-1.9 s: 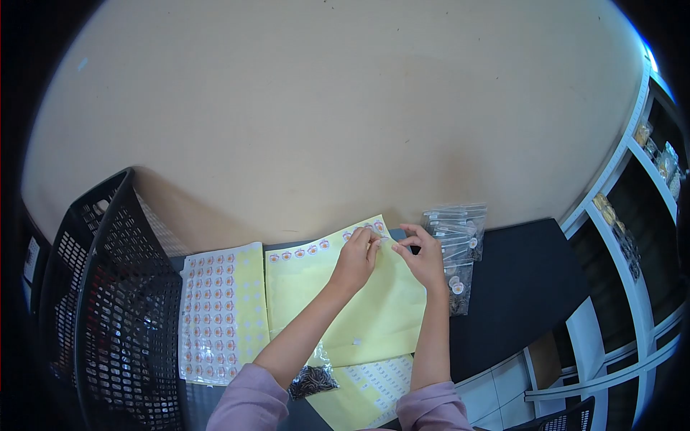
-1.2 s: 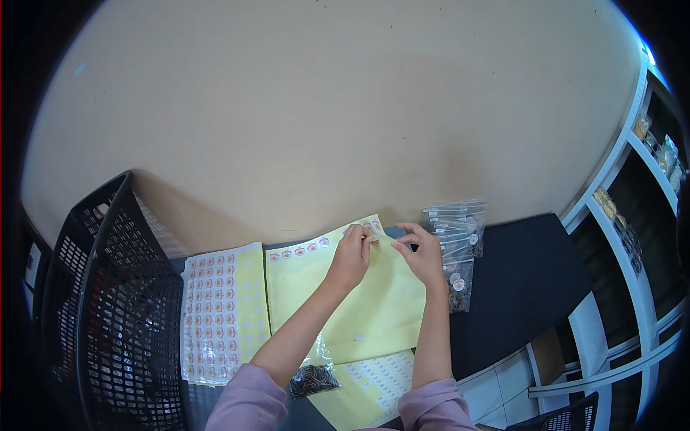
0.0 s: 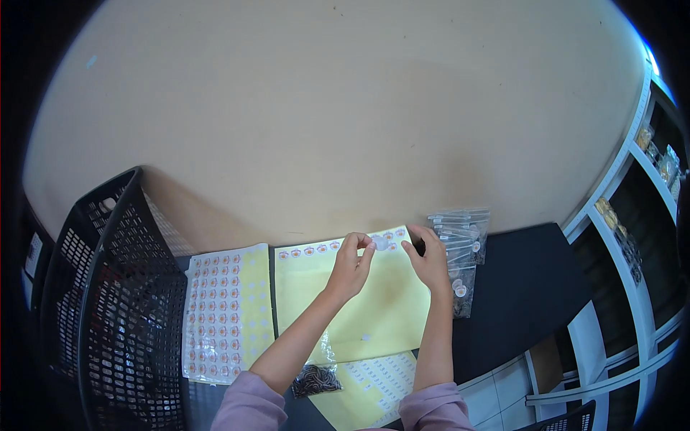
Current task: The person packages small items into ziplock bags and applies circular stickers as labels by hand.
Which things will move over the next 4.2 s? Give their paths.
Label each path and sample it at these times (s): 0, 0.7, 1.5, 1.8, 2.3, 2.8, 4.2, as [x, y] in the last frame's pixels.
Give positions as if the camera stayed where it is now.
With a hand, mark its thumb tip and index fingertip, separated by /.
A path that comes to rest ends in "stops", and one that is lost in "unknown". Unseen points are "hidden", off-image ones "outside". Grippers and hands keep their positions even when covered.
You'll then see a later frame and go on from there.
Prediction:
clear ziplock bag of dark items: [316, 371] [316, 371] [310, 366] [312, 365] [310, 367] [308, 364] [304, 362]
round printed sticker: [379, 244] [317, 381] [324, 353] [317, 360] [313, 365] [311, 365] [307, 362]
left hand: [372, 246]/[369, 243] [310, 397]/[300, 418] [308, 378]/[271, 343] [309, 381]/[283, 343] [310, 379]/[296, 345] [305, 374]/[295, 342] [307, 364]/[297, 339]
right hand: [408, 238]/[416, 224] [332, 373]/[333, 374] [329, 352]/[329, 354] [322, 357]/[322, 358] [320, 362]/[322, 360] [318, 362]/[319, 362] [314, 370]/[334, 338]

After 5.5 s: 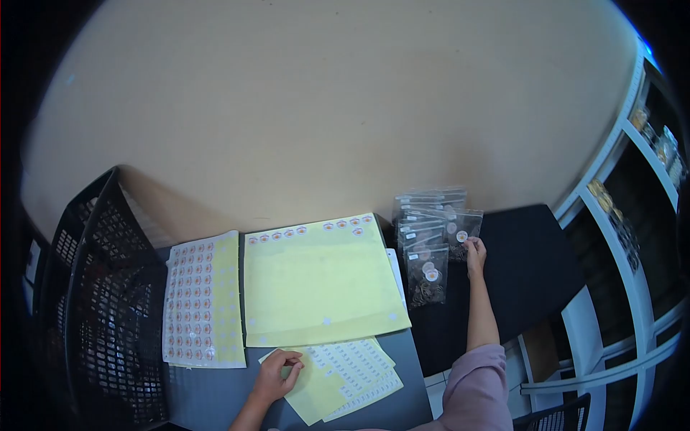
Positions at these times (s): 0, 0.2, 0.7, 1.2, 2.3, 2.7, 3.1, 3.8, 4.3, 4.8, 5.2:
clear ziplock bag of dark items: hidden hidden hidden hidden [93, 375] hidden [98, 353] [246, 380] [249, 385] [244, 389] [243, 387]
left hand: [299, 364]/[298, 357] [301, 364]/[298, 356] [294, 368]/[293, 362] outside/[187, 430] outside outside outside/[198, 428] [237, 361]/[235, 351] [242, 357]/[235, 347] [240, 362]/[224, 341] [236, 358]/[217, 334]
right hand: [466, 242]/[467, 238] [460, 234]/[464, 232] [487, 235]/[497, 229] [210, 165]/[206, 140] [104, 384]/[107, 381] unknown

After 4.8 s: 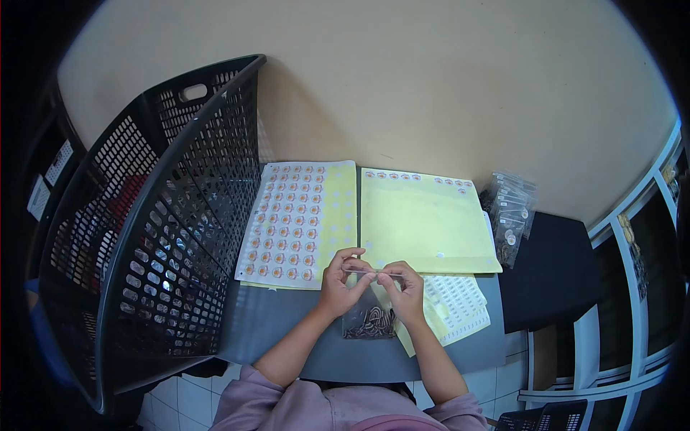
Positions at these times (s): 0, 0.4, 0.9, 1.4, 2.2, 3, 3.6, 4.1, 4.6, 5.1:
clear ziplock bag of dark items: [369, 307] [369, 303] [374, 297] [379, 299] [376, 300] [377, 301] [381, 299] [381, 299] [370, 298] [369, 291]
small white label: hidden hidden hidden hidden hidden hidden hidden [452, 316] [369, 262] [360, 264]
left hand: [372, 276]/[361, 251] [369, 271]/[353, 244] [358, 262]/[348, 229] [353, 258]/[343, 228] [352, 256]/[361, 244] [358, 261]/[366, 250] [361, 267]/[370, 255] [372, 275]/[371, 259] [358, 267]/[366, 251] [357, 269]/[366, 252]
right hand: [379, 276]/[380, 274] [387, 271]/[382, 267] [398, 264]/[387, 262] [407, 262]/[389, 258] [443, 323]/[468, 306] [450, 320]/[455, 316] [443, 321]/[453, 315] [451, 320]/[452, 319] [379, 264]/[381, 260] [365, 270]/[367, 264]

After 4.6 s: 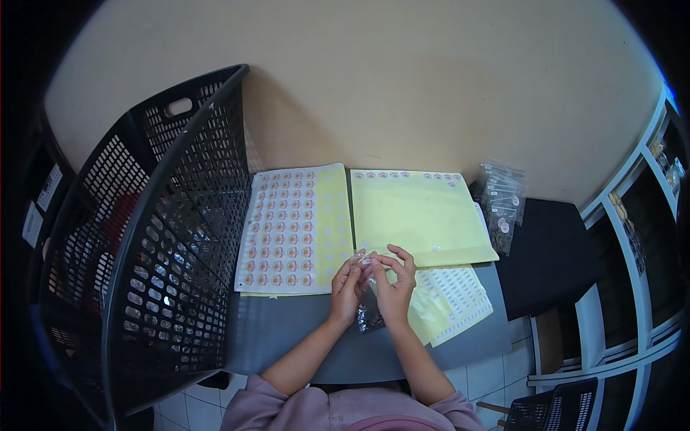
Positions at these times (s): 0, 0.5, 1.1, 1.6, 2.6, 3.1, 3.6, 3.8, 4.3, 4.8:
small white label: [367, 261] [358, 264] [356, 266] [359, 265] [354, 268] [352, 269] [345, 265] [346, 264] hidden hidden
left hand: [357, 267]/[363, 251] [356, 269]/[363, 252] [355, 266]/[364, 252] [355, 268]/[365, 252] [354, 267]/[365, 257] [359, 267]/[360, 255] [351, 262]/[353, 253] [351, 261]/[351, 251] [407, 212]/[406, 190] [455, 179]/[453, 164]
right hand: [377, 262]/[379, 257] [363, 269]/[365, 263] [363, 271]/[365, 265] [364, 270]/[367, 265] [365, 271]/[375, 272] [372, 267]/[379, 269] [445, 218]/[453, 207] [458, 202]/[471, 190] [456, 193]/[471, 175] [464, 175]/[459, 186]

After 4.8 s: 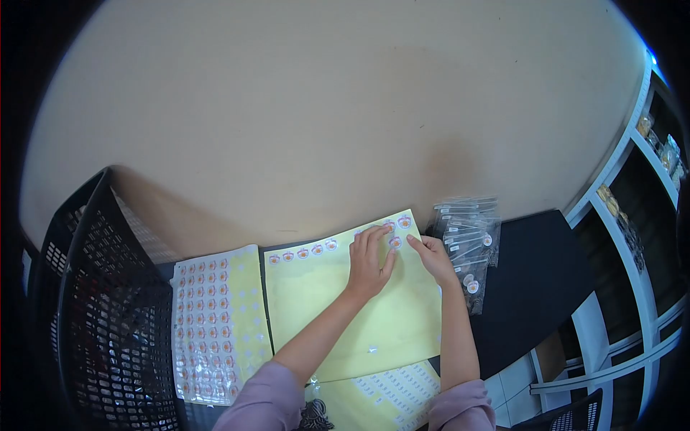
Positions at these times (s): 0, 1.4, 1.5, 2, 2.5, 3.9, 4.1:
left hand: [392, 250]/[387, 231] [390, 249]/[388, 236] [390, 250]/[386, 236] [390, 251]/[388, 241] [389, 249]/[385, 243] [393, 255]/[389, 247] [394, 257]/[391, 250]
right hand: [408, 236]/[404, 248] [404, 236]/[406, 223] [402, 238]/[406, 222] [398, 242]/[400, 228] [401, 247]/[402, 219] [400, 239]/[414, 216] [402, 238]/[416, 215]

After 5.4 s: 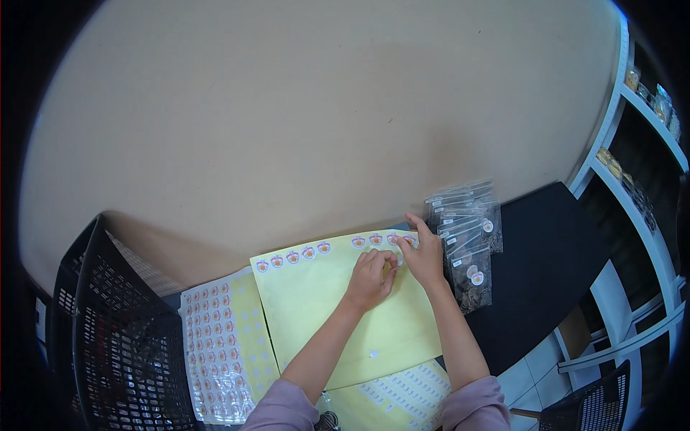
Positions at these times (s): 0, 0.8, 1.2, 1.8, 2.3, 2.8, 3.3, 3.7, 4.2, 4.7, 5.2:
clear ziplock bag of dark items: [329, 418] [329, 418] [329, 418] [329, 418] [329, 418] [329, 418] [329, 418] [329, 418] [315, 417] [311, 392] [312, 394]
small white label: hidden hidden hidden hidden hidden hidden hidden [279, 391] [284, 393] [271, 376] [272, 379]
round printed sticker: [398, 260] [401, 265] [401, 266] [403, 269] [386, 256] [407, 260] [319, 418] [297, 406] [313, 385] [321, 381] [302, 407]
left hand: [393, 269]/[394, 261] [396, 275]/[398, 260] [396, 277]/[399, 256] [398, 278]/[402, 255] [385, 258]/[371, 234] [407, 253]/[399, 220] [315, 416]/[275, 359] [278, 402]/[255, 380] [291, 409]/[262, 384] [314, 427]/[302, 399] [305, 415]/[306, 394]
right hand: [396, 238]/[408, 215] [397, 237]/[410, 215] [398, 240]/[410, 221] [400, 238]/[411, 219] [415, 222]/[432, 201] [457, 272]/[467, 252] [338, 406]/[340, 402] [306, 403]/[309, 399] [325, 412]/[326, 384] [321, 408]/[331, 381] [313, 405]/[315, 401]

